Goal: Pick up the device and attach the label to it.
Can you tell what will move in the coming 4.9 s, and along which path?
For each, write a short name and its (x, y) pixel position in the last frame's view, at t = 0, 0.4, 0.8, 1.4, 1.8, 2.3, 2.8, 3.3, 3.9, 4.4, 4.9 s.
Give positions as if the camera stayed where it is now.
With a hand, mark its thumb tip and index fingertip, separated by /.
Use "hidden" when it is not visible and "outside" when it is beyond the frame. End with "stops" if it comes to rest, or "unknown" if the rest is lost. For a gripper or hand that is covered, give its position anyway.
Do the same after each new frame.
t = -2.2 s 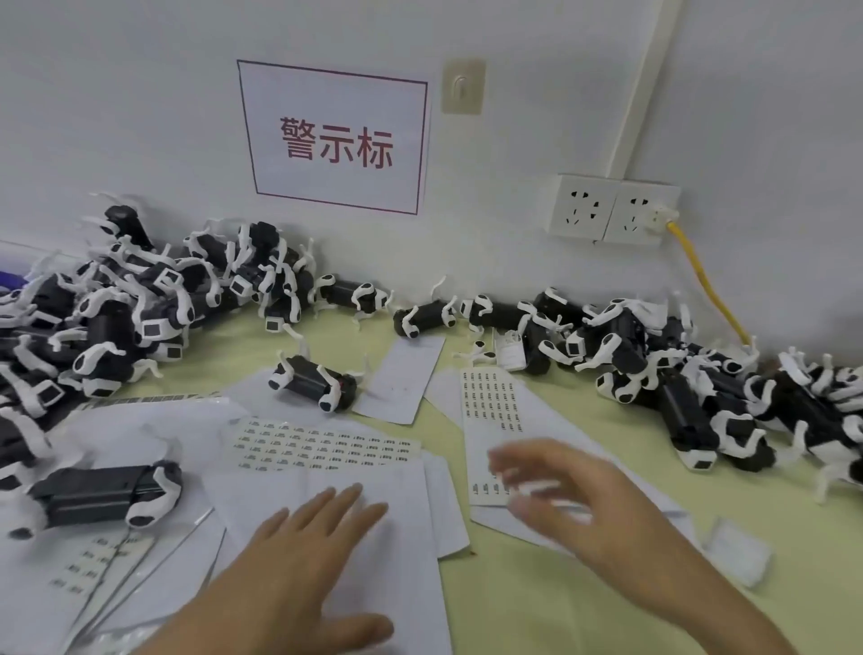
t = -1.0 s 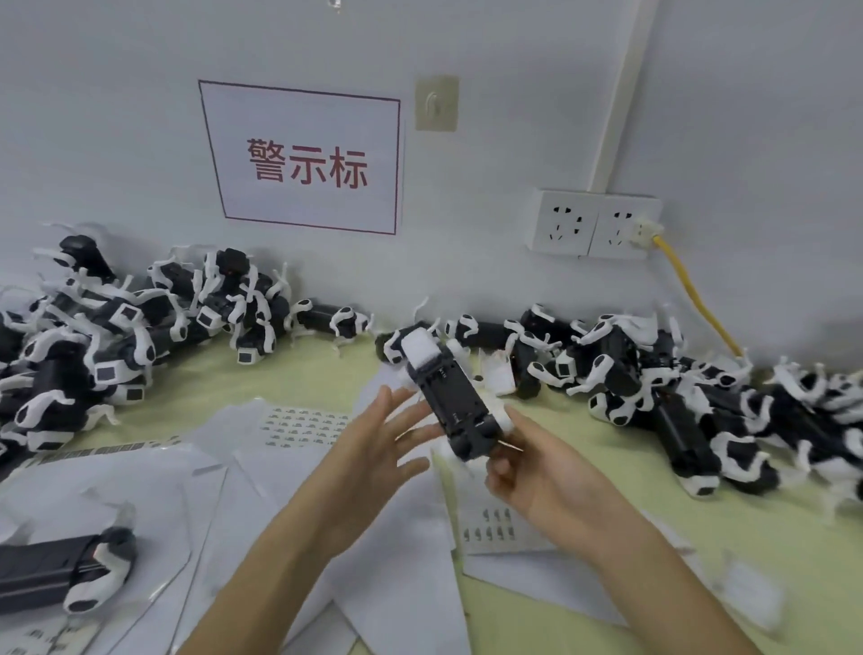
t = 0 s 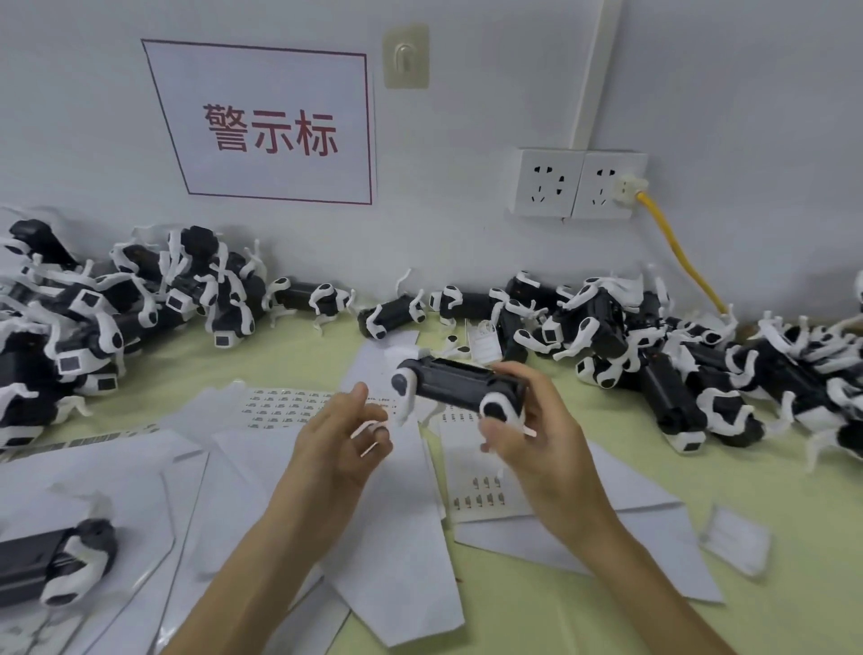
black and white robot dog: (458, 386) (430, 408) (393, 403) (409, 414) (405, 421) stops
sheet of small labels: (475, 459) (475, 459) (483, 443) (546, 393) (518, 410) (505, 421) (498, 428) (496, 440) (496, 437) (494, 436) (484, 453)
left hand: (368, 379)/(372, 404) (397, 405)/(402, 393) (402, 422)/(363, 405) (413, 428)/(374, 383) (501, 403)/(517, 405) (492, 411)/(514, 435) (489, 414)/(515, 443) (486, 417)/(514, 446) (490, 417)/(520, 444) (489, 421)/(519, 448) (482, 427)/(501, 454)
right hand: (482, 422)/(487, 373) (499, 408)/(469, 380) (487, 524)/(482, 428) (544, 424)/(555, 373) (503, 454)/(518, 375) (514, 423)/(519, 408) (510, 433)/(512, 428) (507, 435)/(513, 438) (513, 433)/(518, 439) (510, 434)/(513, 435) (504, 444)/(506, 455)

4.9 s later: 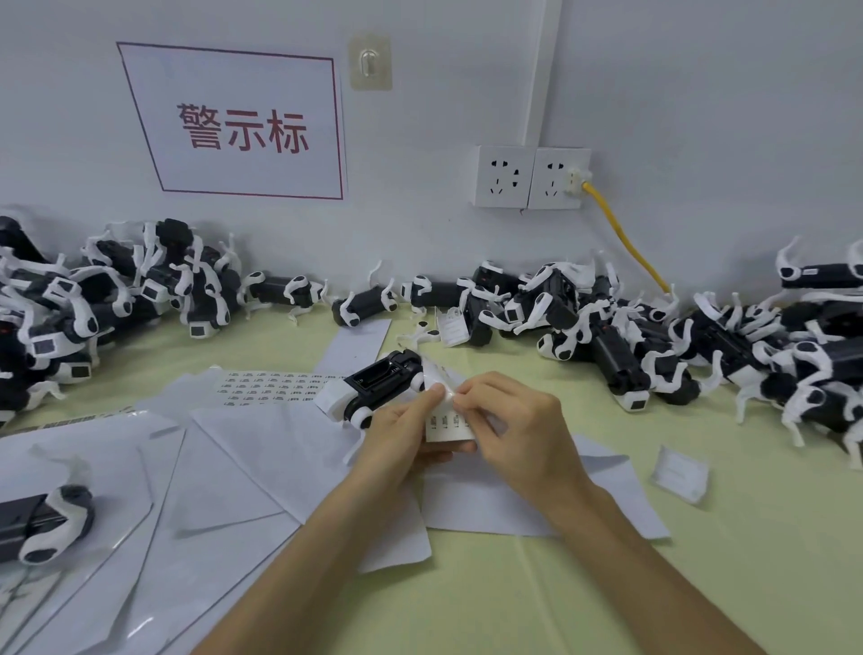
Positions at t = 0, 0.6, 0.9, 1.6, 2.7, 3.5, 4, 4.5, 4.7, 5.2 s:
black and white robot dog: (375, 385) (375, 385) (375, 385) (375, 385) (367, 342) (454, 384) (456, 390) (452, 393) stops
sheet of small labels: (445, 402) (459, 406) (468, 409) (471, 466) stops
left hand: (445, 386)/(463, 410) (447, 390)/(459, 398) (464, 401)/(445, 367) (447, 382)/(467, 391) (378, 345)/(347, 309) (471, 389)/(435, 365) (484, 399)/(435, 369) (483, 397)/(430, 374) stops
right hand: (466, 400)/(467, 409) (501, 410)/(472, 393) (521, 393)/(483, 371) (468, 380)/(464, 375) (485, 368)/(459, 361) (478, 364)/(476, 363) (473, 366)/(468, 371) stops

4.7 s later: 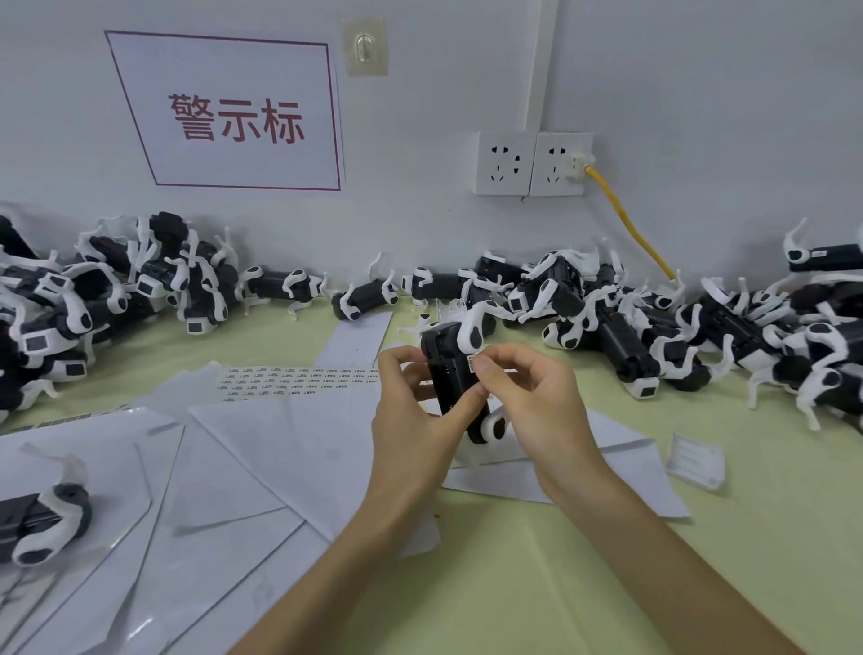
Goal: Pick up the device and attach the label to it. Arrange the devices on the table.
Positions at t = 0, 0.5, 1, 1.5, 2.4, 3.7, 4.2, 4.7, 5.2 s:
black and white robot dog: (457, 378) (456, 380) (461, 378) (472, 376) (475, 374) (731, 222) hidden hidden hidden
black and white robot dog: hidden hidden hidden hidden hidden (582, 276) (582, 276) (571, 284) (624, 256)
left hand: (488, 385)/(434, 361) (491, 382)/(431, 359) (485, 379)/(441, 352) (484, 376)/(465, 351) (475, 368)/(487, 357) (389, 340)/(431, 368) (407, 358)/(443, 382) (421, 371)/(451, 387) (442, 385)/(466, 406)
right hand: (476, 357)/(474, 362) (477, 357)/(474, 365) (482, 353)/(494, 367) (486, 356)/(487, 375) (481, 358)/(497, 393) (721, 269)/(696, 261) (631, 308)/(632, 283) (559, 313)/(574, 272) (619, 253)/(623, 264)

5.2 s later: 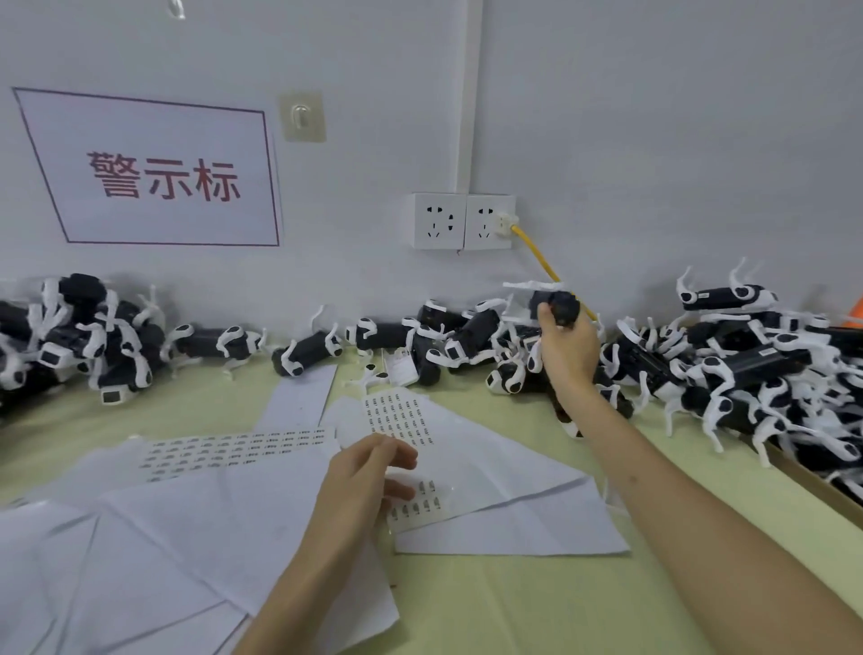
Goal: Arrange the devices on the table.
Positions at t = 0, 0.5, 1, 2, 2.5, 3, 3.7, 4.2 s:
black and white robot dog: (307, 351) (307, 351) (307, 351) (307, 351) (307, 351) (307, 351) (310, 327) (385, 401)
black and white robot dog: (472, 335) (467, 337) (438, 320) hidden hidden hidden hidden hidden
left hand: (391, 443)/(416, 463) (416, 465)/(432, 483) (411, 454)/(430, 462) (430, 469)/(434, 476) (436, 462)/(438, 465) (445, 492)/(444, 517) (410, 450)/(422, 457) (341, 403)/(416, 427)
right hand: (546, 304)/(550, 312) (446, 345)/(454, 300) (448, 304)/(440, 308) (430, 310)/(413, 291) (405, 311)/(399, 311) (372, 317)/(359, 290) (349, 332)/(349, 329) (432, 414)/(425, 398)

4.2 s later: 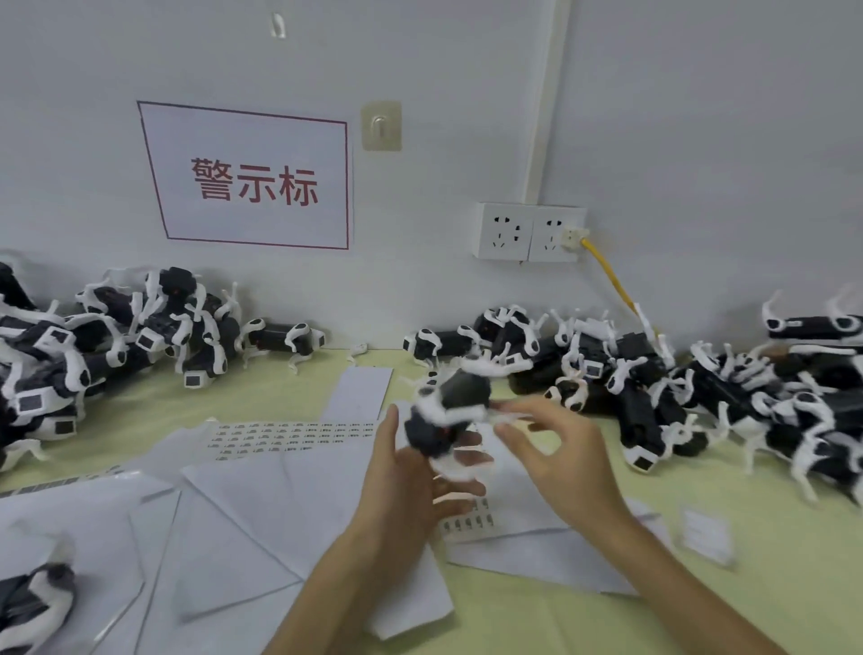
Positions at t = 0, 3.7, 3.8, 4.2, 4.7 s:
black and white robot dog: (449, 409) hidden (468, 469) (477, 470) (483, 467)
black and white robot dog: hidden (714, 307) (721, 293) (661, 289) (598, 321)
right hand: (495, 427)/(491, 410) (758, 305)/(748, 304) (758, 294)/(750, 289) (664, 295)/(645, 280) (561, 311)/(555, 328)

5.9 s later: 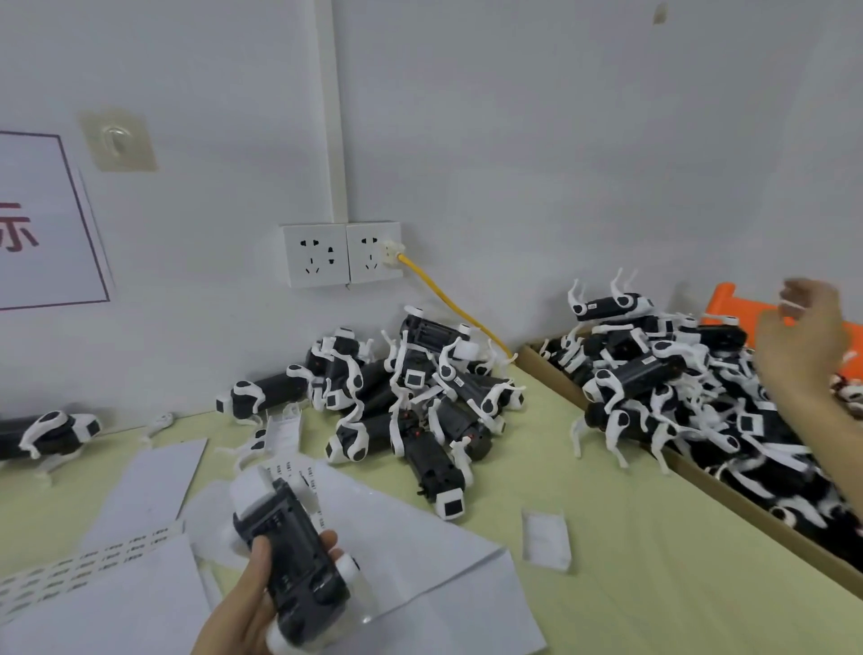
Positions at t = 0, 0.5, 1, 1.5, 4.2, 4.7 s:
black and white robot dog: hidden hidden (304, 561) (292, 563) hidden (363, 599)
black and white robot dog: (468, 388) (468, 388) (469, 388) (517, 354) hidden hidden
black and white robot dog: (440, 336) (440, 336) (440, 336) (440, 336) hidden (382, 368)

